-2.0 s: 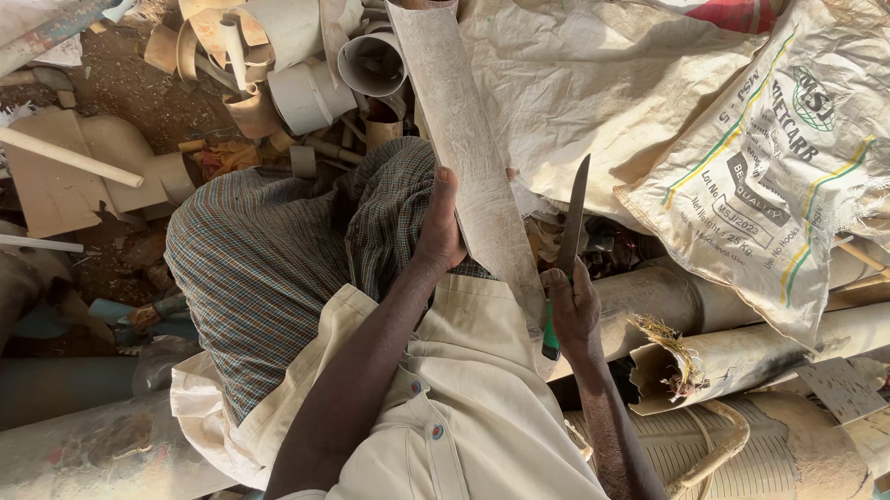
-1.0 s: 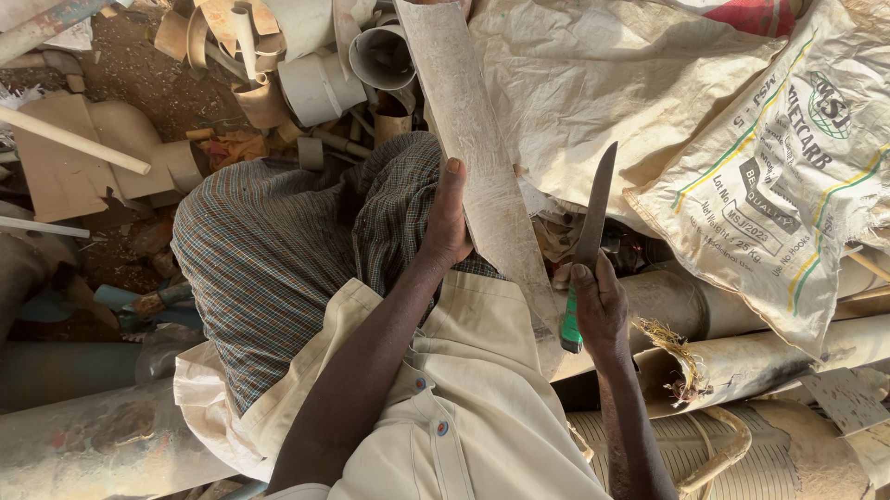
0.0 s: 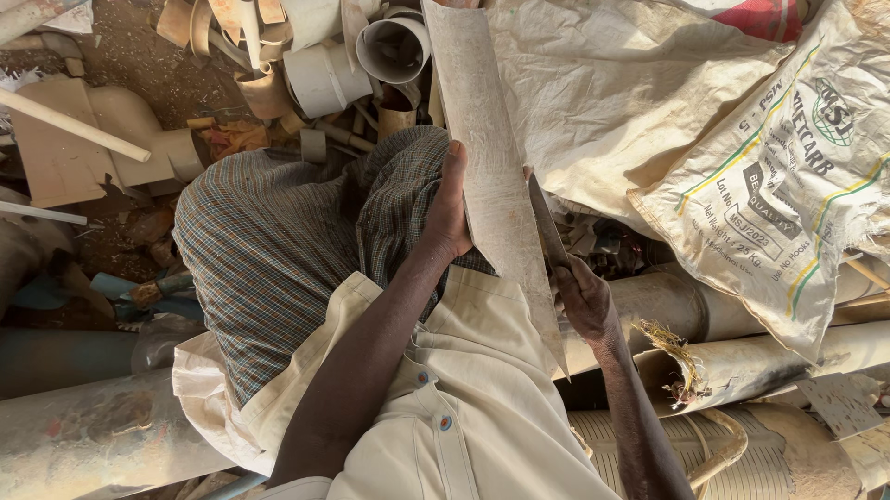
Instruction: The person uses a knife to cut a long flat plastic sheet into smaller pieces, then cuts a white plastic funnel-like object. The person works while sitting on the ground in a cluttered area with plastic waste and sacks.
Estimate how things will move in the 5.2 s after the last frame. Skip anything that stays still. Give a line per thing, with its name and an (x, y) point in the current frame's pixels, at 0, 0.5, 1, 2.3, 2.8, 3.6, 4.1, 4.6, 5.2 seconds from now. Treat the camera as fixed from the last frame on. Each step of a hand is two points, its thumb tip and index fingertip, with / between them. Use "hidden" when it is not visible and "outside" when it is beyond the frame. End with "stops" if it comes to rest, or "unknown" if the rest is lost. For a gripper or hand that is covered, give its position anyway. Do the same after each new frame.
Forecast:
long gray-white plastic piece with a tapered end: (487, 153) (442, 144) (360, 131) (402, 124) (398, 124) (346, 124) (345, 144) (357, 158) (364, 159)
knife with a green handle: (555, 250) (545, 228) (518, 223) (507, 173) (474, 184) (444, 210) (427, 214) (441, 182) (423, 187)
left hand: (454, 150)/(489, 146) (378, 124)/(443, 110) (331, 146)/(381, 103) (376, 155)/(413, 118) (376, 157)/(405, 115) (284, 189)/(350, 110) (291, 172)/(357, 111) (293, 166)/(362, 117) (304, 168)/(364, 122)
right hand: (560, 270)/(547, 263) (548, 246)/(541, 243) (523, 237)/(526, 237) (508, 195)/(511, 186) (479, 197)/(488, 194) (453, 225)/(462, 220) (443, 223)/(440, 204) (447, 211)/(445, 188) (433, 208)/(433, 192)

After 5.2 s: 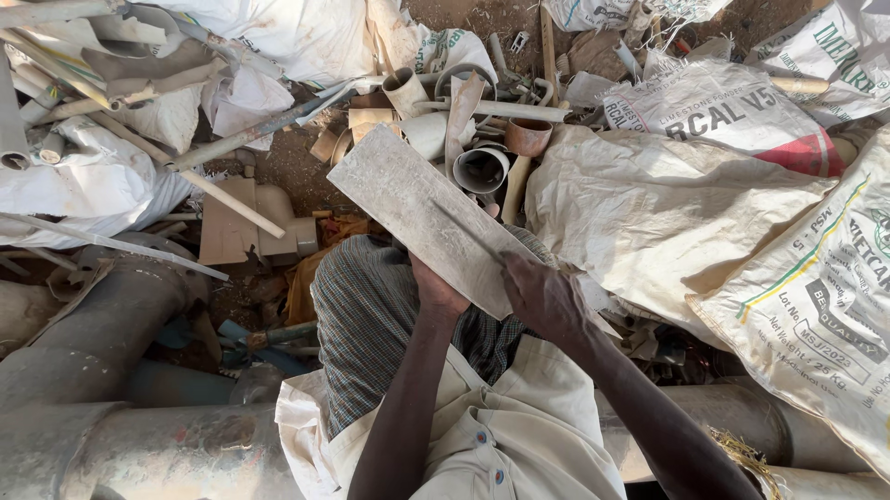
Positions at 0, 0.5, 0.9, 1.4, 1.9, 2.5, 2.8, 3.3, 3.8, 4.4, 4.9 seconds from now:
knife with a green handle: (498, 260) (499, 234) (473, 253) (470, 246) (469, 239) (459, 249) (457, 243) (452, 256) (456, 231) (445, 238) (460, 213)
left hand: (406, 235)/(456, 206) (416, 226)/(464, 203) (416, 230)/(460, 205) (432, 227)/(459, 208) (431, 228)/(453, 208) (424, 226)/(446, 207) (409, 224)/(439, 203) (387, 233)/(434, 200) (388, 231)/(435, 205) (387, 238)/(439, 206) (422, 226)/(451, 203)
right hand: (505, 277)/(505, 266) (501, 255)/(502, 245) (484, 266)/(484, 248) (480, 256)/(479, 238) (476, 247)/(474, 233) (470, 252)/(469, 238) (467, 248)/(466, 233) (459, 251)/(461, 235) (465, 241)/(467, 231) (455, 235)/(456, 218) (471, 228)/(473, 219)

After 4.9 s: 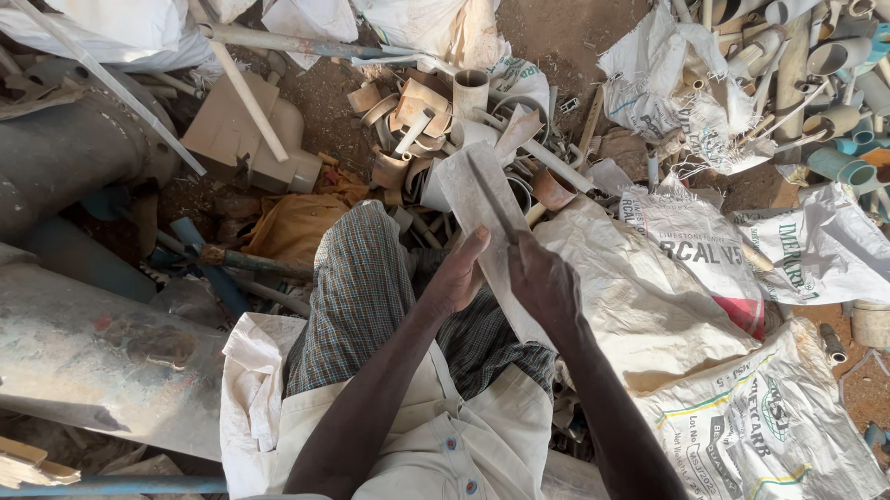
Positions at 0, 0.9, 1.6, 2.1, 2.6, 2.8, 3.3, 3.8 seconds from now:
long gray-white plastic piece with a tapered end: (506, 247) (512, 255) (512, 262) (511, 265) (521, 264) (519, 272) (521, 269) (522, 278)
knife with a green handle: (509, 232) (526, 233) (500, 270) (530, 247) (513, 256) (501, 275) (544, 275) (527, 285)
left hand: (478, 229)/(497, 218) (498, 265)/(502, 247) (498, 265)/(508, 258) (497, 271)/(500, 258) (499, 275)/(504, 267) (499, 271)/(506, 265) (498, 266)/(499, 261) (430, 218)/(458, 207)
right hand: (514, 251)/(515, 243) (517, 257)/(522, 247) (513, 274)/(516, 263) (524, 264)/(530, 263) (517, 267)/(518, 261) (511, 274)/(512, 265) (541, 288)/(543, 273) (528, 295)/(532, 282)

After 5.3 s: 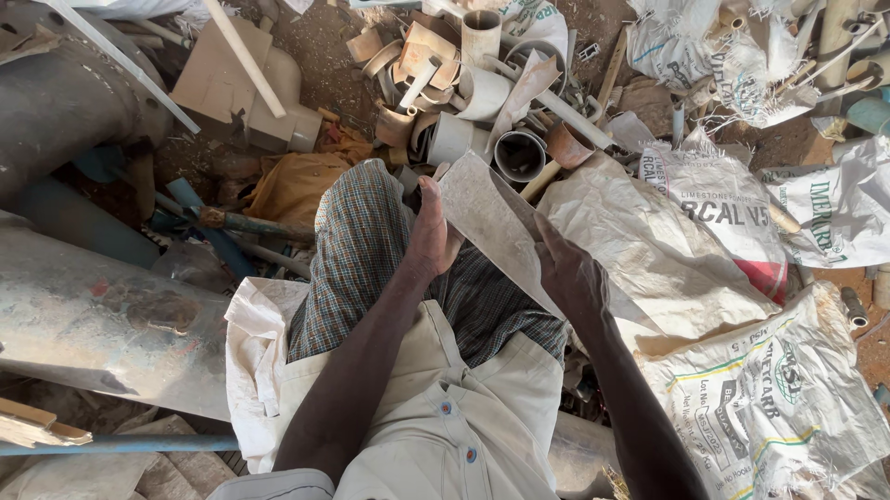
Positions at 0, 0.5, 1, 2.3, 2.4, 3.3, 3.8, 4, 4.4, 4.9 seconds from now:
knife with a green handle: (538, 235) (513, 246) (522, 223) (515, 222) (507, 228) (512, 257) (514, 262) (534, 261) (541, 255) (559, 259)
left hand: (418, 183)/(457, 168) (414, 179)/(450, 166) (417, 181)/(454, 167) (418, 182)/(458, 175) (418, 181)/(454, 172) (440, 183)/(467, 178) (432, 187)/(465, 178) stops
right hand: (532, 245)/(535, 210) (516, 253)/(514, 218) (515, 237)/(518, 201) (513, 235)/(511, 198) (507, 239)/(505, 204) (517, 264)/(510, 229) (518, 270)/(515, 239) (532, 268)/(531, 237) (540, 264)/(540, 233) (559, 269)/(561, 239)

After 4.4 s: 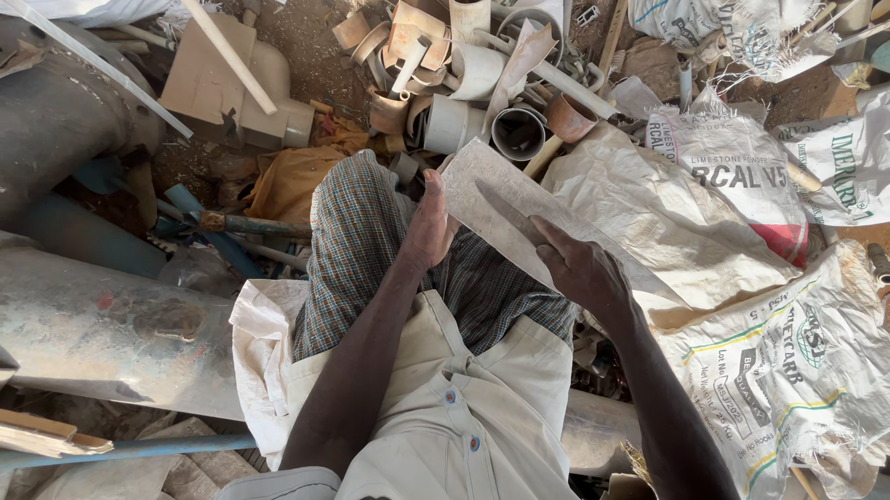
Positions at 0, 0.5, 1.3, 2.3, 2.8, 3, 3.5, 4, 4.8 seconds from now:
long gray-white plastic piece with a tapered end: (540, 229) (539, 228) (538, 226) (533, 248) (532, 267) (531, 269) (529, 272) (533, 236) (458, 66)
knife with a green handle: (538, 239) (557, 242) (526, 256) (548, 281) (548, 290) (546, 292) (542, 297) (565, 300) (481, 252)
left hand: (417, 177)/(454, 161) (423, 179)/(455, 162) (425, 177)/(454, 160) (430, 182)/(472, 193) (472, 215)/(497, 223) (471, 224)/(500, 243) (494, 244)/(507, 273) (496, 237)/(528, 254) (453, 163)/(470, 124)
right hand: (537, 249)/(536, 216) (557, 252)/(558, 221) (530, 268)/(528, 239) (550, 293)/(548, 267) (549, 299)/(543, 275) (550, 301)/(544, 277) (552, 306)/(544, 287) (557, 304)/(556, 284) (476, 287)/(485, 240)

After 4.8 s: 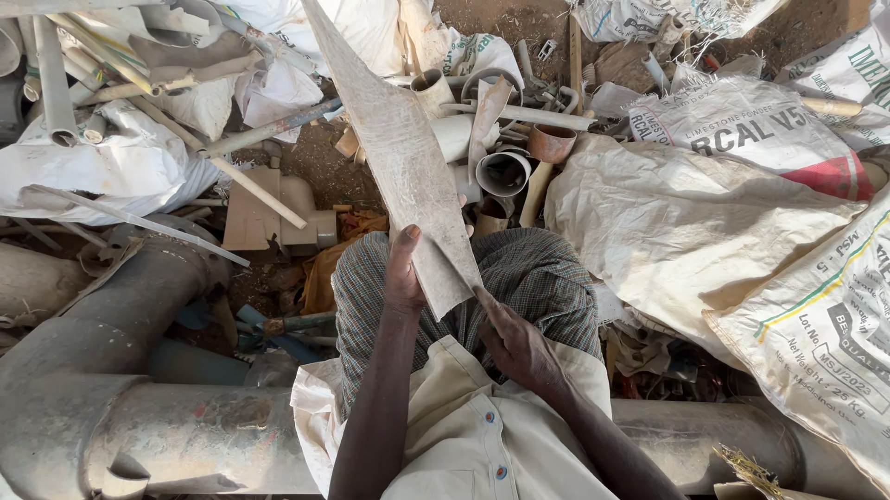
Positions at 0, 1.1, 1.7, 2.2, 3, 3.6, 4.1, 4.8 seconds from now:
long gray-white plastic piece with a tapered end: (400, 156) (386, 131) (360, 122) (342, 119) (341, 123) (358, 147) (406, 171) (414, 177)
knife with a green handle: (480, 296) (465, 274) (460, 285) (484, 291) (493, 306) (520, 310) (510, 281) (505, 272)
left hand: (413, 231)/(433, 192) (424, 222)/(428, 184) (406, 220)/(395, 173) (389, 215)/(401, 173) (383, 220)/(391, 172) (383, 227)/(390, 183) (420, 242)/(431, 207) (429, 254)/(418, 204)
right hand: (484, 329)/(482, 284) (473, 307)/(472, 259) (466, 312)/(465, 265) (476, 322)/(481, 279) (490, 336)/(488, 290) (515, 340)/(518, 297) (518, 307)/(514, 266) (514, 296)/(511, 258)

